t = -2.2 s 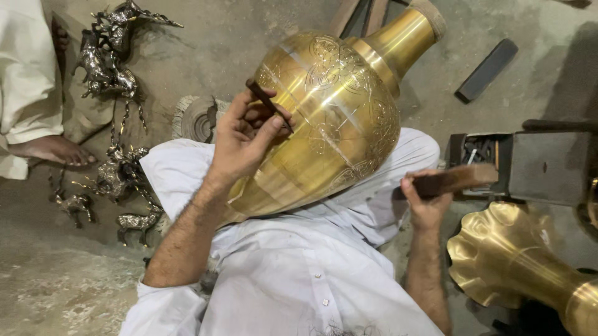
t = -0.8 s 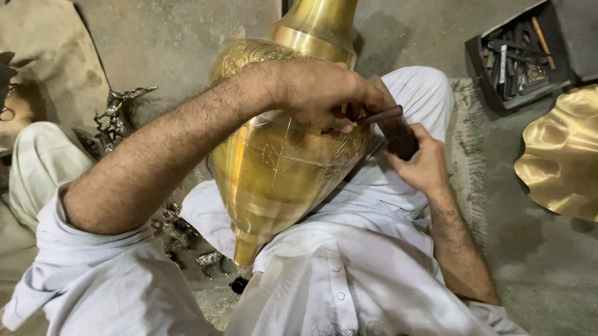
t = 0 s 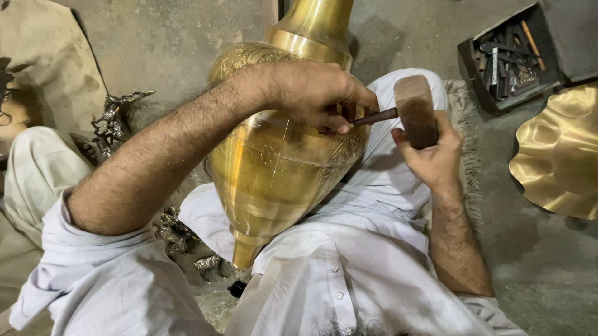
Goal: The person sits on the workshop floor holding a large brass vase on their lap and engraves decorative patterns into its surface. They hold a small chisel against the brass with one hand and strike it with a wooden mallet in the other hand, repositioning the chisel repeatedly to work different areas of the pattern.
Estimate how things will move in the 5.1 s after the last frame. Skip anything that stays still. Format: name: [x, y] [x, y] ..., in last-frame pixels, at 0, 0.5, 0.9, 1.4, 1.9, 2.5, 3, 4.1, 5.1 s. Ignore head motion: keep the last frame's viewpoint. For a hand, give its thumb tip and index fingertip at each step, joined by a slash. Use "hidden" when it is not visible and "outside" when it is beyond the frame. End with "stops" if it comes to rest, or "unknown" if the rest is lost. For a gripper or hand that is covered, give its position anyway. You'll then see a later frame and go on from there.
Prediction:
small dark metal chisel: [368, 119] [367, 117] [366, 118] [364, 120] [362, 121] [364, 117] [362, 118] [356, 122] [353, 126]
flat wooden mallet: [416, 112] [414, 110] [469, 98] [430, 112] [414, 114] [418, 111] [423, 110] [423, 114] [486, 109]
left hand: [347, 134]/[373, 117] [347, 133]/[364, 119] [343, 134]/[361, 120] [342, 136]/[359, 121] [339, 137]/[363, 119] [343, 138]/[368, 116] [340, 135]/[365, 116] [338, 140]/[366, 119] [331, 147]/[364, 123]
right hand: [396, 131]/[415, 122] [389, 127]/[410, 122] [400, 124]/[416, 113] [390, 121]/[407, 114] [389, 122]/[410, 113] [391, 121]/[412, 109] [394, 121]/[413, 110] [399, 121]/[419, 109] [406, 122]/[425, 110]

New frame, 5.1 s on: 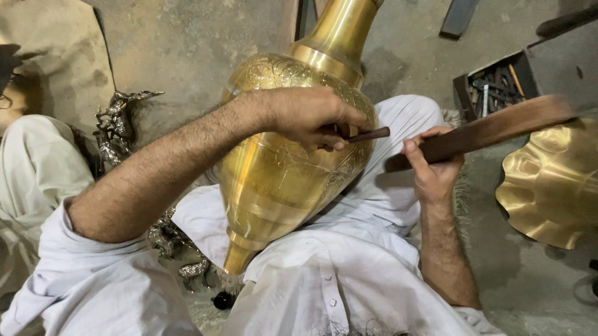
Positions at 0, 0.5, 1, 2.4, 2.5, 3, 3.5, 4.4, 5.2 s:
small dark metal chisel: [363, 136] [359, 141] [356, 144] [352, 155] [351, 155] [312, 154] [312, 162] [317, 164] [311, 157]
flat wooden mallet: [481, 133] [477, 132] [413, 146] [435, 156] [485, 158] [422, 179] [404, 148] [461, 153] [399, 150]
left hand: [340, 154]/[373, 134] [338, 156]/[362, 139] [337, 158]/[351, 143] [329, 165]/[350, 151] [329, 166]/[352, 151] [296, 166]/[320, 146] [297, 175]/[318, 159] [297, 173]/[316, 163] [297, 169]/[316, 152]
right hand: [409, 139]/[426, 129] [407, 143]/[424, 133] [408, 147]/[423, 139] [407, 151]/[428, 144] [411, 151]/[435, 142] [373, 181]/[385, 171] [395, 173]/[412, 167] [391, 162]/[410, 155] [381, 179]/[398, 166]

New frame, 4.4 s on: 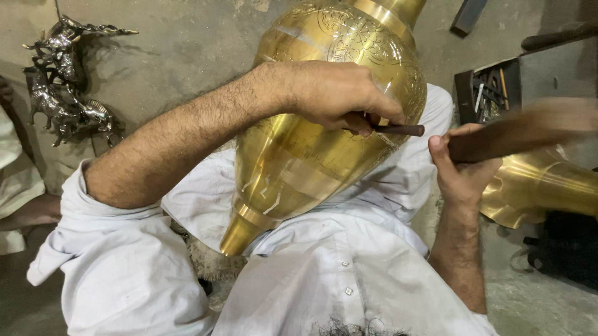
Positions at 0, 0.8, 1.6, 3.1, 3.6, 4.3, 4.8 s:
small dark metal chisel: [395, 130] [388, 122] [395, 125] [388, 131] [388, 129] [381, 131] [374, 130]
flat wooden mallet: [514, 133] [431, 130] [449, 130] [442, 138] [457, 138] [467, 143] [515, 150]
left hand: [366, 139]/[394, 128] [365, 134]/[396, 116] [369, 135]/[394, 122] [363, 140]/[385, 129] [361, 141]/[386, 129] [357, 143]/[382, 129] [351, 141]/[386, 127]
right hand: [436, 139]/[455, 134] [409, 158]/[426, 146] [431, 151]/[457, 143] [434, 149]/[452, 146] [429, 142]/[453, 139] [433, 141]/[460, 129] [438, 140]/[462, 132]

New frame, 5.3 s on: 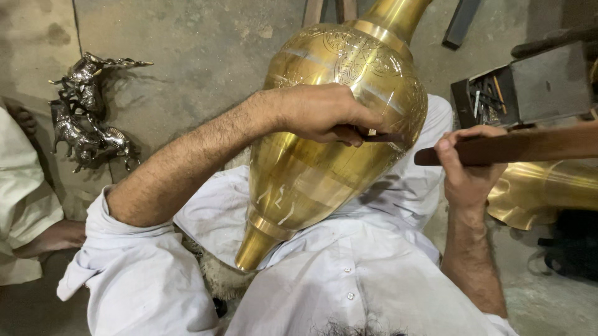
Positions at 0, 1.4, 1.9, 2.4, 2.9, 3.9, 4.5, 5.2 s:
small dark metal chisel: [378, 138] [367, 142] [215, 109] [231, 140] [265, 133] [360, 141] [334, 106] [331, 111]
flat wooden mallet: [512, 147] [499, 145] [468, 129] [442, 131] [443, 133] [464, 135] [433, 140] [407, 135]
left hand: [358, 150]/[378, 135] [346, 151]/[372, 137] [229, 118]/[217, 99] [241, 149]/[230, 133] [275, 144]/[267, 123] [348, 151]/[372, 136] [329, 124]/[350, 97] [331, 132]/[336, 105]
right hand: [445, 139]/[472, 130] [430, 140]/[450, 132] [431, 131]/[437, 130] [415, 125]/[419, 129] [416, 127]/[420, 132] [416, 155]/[432, 142] [410, 155]/[434, 152] [388, 159]/[398, 142]

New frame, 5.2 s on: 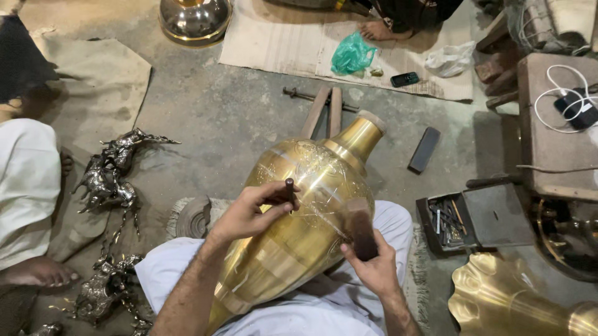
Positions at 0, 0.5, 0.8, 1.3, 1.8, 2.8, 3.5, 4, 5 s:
small dark metal chisel: [292, 193] [277, 198] [236, 199] [255, 211] [249, 213] [334, 209] [342, 217] [341, 218] [331, 216]
flat wooden mallet: [362, 230] [346, 235] [390, 234] [406, 239] [371, 238] [388, 240] [400, 237] [396, 241] [430, 239]
left hand: [289, 209]/[296, 190] [280, 209]/[280, 192] [244, 209]/[239, 195] [261, 226]/[260, 210] [250, 226]/[257, 219] [318, 222]/[331, 209] [321, 223]/[336, 216] [319, 224]/[338, 215] [313, 224]/[338, 213]
right hand: [344, 248]/[355, 234] [337, 249]/[345, 232] [358, 250]/[367, 239] [370, 258]/[374, 240] [329, 262]/[335, 241] [373, 264]/[385, 254] [382, 253]/[402, 247] [377, 253]/[394, 248] [375, 249]/[392, 246]

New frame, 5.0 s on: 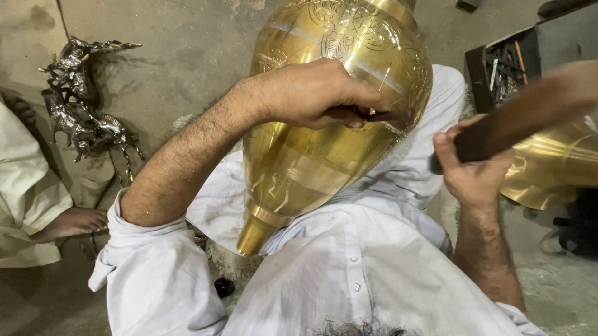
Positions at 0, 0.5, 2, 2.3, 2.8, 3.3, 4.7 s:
small dark metal chisel: [385, 117] [379, 121] [303, 80] [237, 111] [209, 133] [190, 183] outside
flat wooden mallet: [519, 116] [437, 124] [504, 137] [482, 142] [464, 94] [460, 90] outside
left hand: [359, 132]/[395, 110] [355, 132]/[379, 115] [301, 98]/[309, 71] [249, 126]/[243, 106] [223, 136]/[210, 122] [200, 174]/[184, 171] [352, 29]/outside
right hand: [434, 139]/[458, 132] [435, 135]/[456, 125] [433, 135]/[455, 123] [416, 133]/[426, 126] [428, 106]/[429, 108] [422, 103]/[423, 104] outside

